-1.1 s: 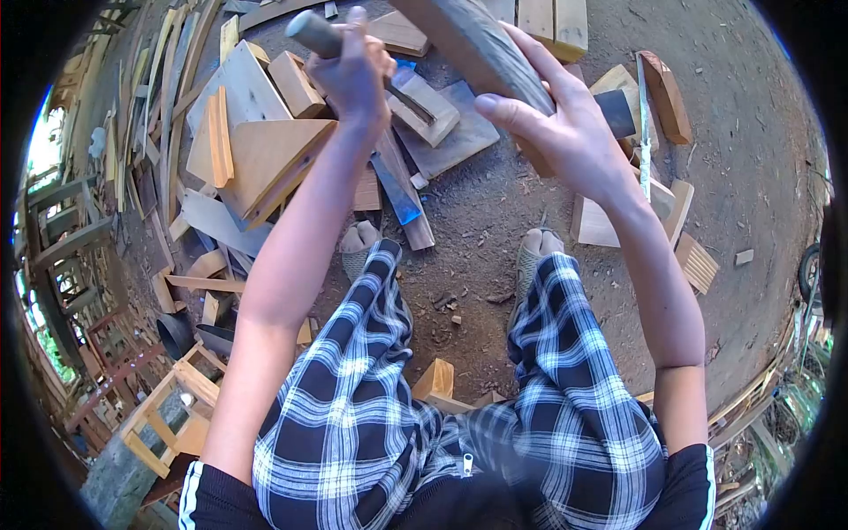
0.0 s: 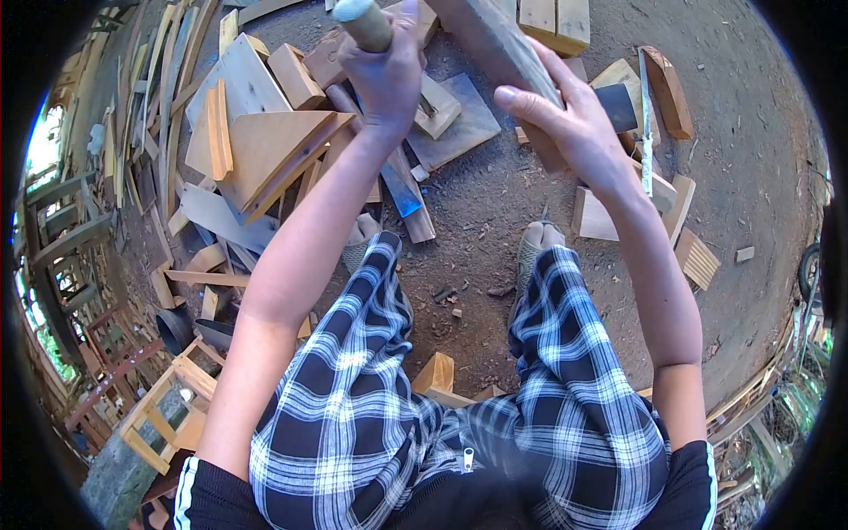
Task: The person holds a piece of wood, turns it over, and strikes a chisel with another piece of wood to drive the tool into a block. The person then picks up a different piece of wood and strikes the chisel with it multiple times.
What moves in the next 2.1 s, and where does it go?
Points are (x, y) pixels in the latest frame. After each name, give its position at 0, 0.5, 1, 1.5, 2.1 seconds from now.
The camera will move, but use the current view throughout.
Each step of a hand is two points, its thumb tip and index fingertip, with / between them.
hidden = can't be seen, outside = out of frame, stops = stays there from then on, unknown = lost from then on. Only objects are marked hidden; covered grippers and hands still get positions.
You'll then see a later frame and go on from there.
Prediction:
chisel with a wooden handle: (379, 45) (392, 48) (399, 55) (381, 43) (386, 42)
long thick wooden club: (504, 60) (464, 24) (460, 34) (506, 42) (502, 48)
left hand: (399, 7)/(393, 28) (437, 30)/(433, 36) (432, 37)/(430, 44) (420, 9)/(405, 35) outside/(410, 29)
right hand: (500, 98)/(517, 41) (445, 77)/outside (464, 78)/outside (506, 88)/(519, 26) (510, 97)/(524, 46)

